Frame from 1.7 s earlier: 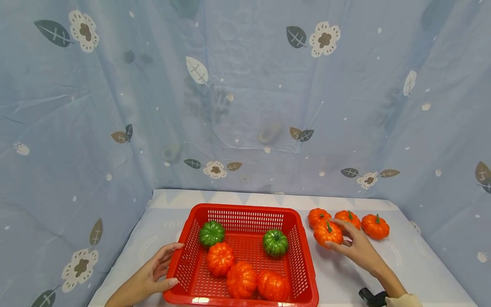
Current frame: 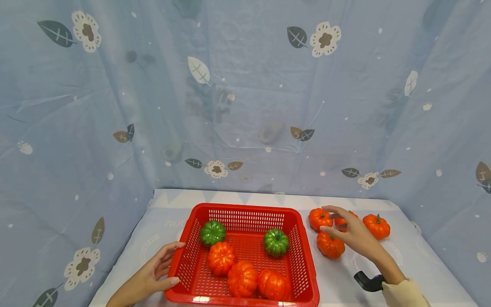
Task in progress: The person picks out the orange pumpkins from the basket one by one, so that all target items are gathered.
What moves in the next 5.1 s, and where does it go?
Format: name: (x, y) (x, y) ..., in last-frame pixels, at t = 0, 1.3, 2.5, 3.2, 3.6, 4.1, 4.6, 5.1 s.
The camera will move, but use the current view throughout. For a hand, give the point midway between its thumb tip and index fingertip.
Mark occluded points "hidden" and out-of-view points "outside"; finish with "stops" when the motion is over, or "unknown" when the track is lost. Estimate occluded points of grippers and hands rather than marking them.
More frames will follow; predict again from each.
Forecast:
orange pumpkin: (274, 285) (274, 285) (274, 285) (276, 272) (272, 263) (268, 245) (275, 236) (289, 230)
right hand: (320, 219) (237, 247) (246, 275) (262, 272) (263, 261) (262, 244) (271, 233) (287, 228)

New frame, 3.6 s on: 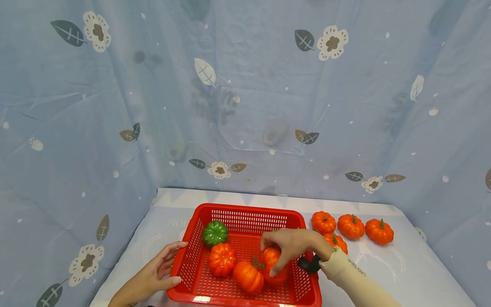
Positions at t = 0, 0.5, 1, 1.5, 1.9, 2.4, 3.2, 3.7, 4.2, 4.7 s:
orange pumpkin: (274, 265) (270, 247) (277, 238) (292, 233) (309, 229) (333, 234) (363, 242) (365, 251) stops
right hand: (264, 263) (264, 245) (273, 235) (289, 230) (309, 227) (333, 229) (363, 238) (366, 247) (365, 244) (354, 227)

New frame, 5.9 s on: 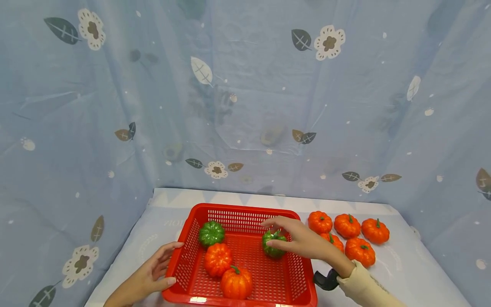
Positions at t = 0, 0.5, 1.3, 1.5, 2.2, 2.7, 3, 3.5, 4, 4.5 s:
orange pumpkin: (236, 282) (236, 282) (236, 282) (236, 282) (246, 261) (255, 247) (265, 241) (284, 235) (303, 232) (332, 237)
right hand: (262, 235) (234, 247) (229, 284) (232, 283) (238, 263) (248, 246) (259, 241) (278, 233) (300, 230) (329, 233)

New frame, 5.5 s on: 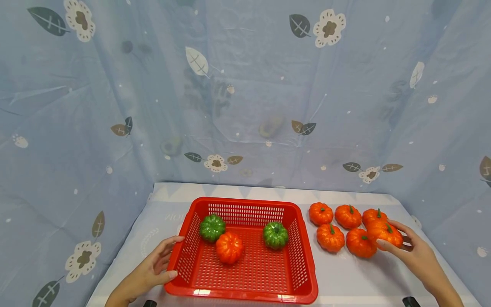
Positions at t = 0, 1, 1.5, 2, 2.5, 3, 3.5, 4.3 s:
right hand: (384, 230) (390, 237) (392, 232) (364, 215) (308, 204) (258, 215) (227, 230) (218, 247)

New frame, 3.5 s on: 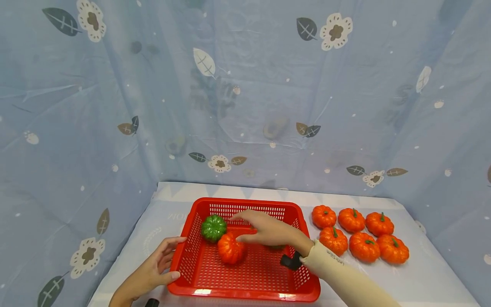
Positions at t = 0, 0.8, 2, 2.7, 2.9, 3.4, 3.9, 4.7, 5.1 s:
orange pumpkin: (232, 248) (232, 247) (248, 243) (255, 229) (261, 226) (277, 225) (298, 229) (333, 242) (339, 252)
right hand: (230, 231) (220, 247) (237, 248) (248, 228) (255, 225) (273, 224) (297, 228) (331, 241) (337, 251)

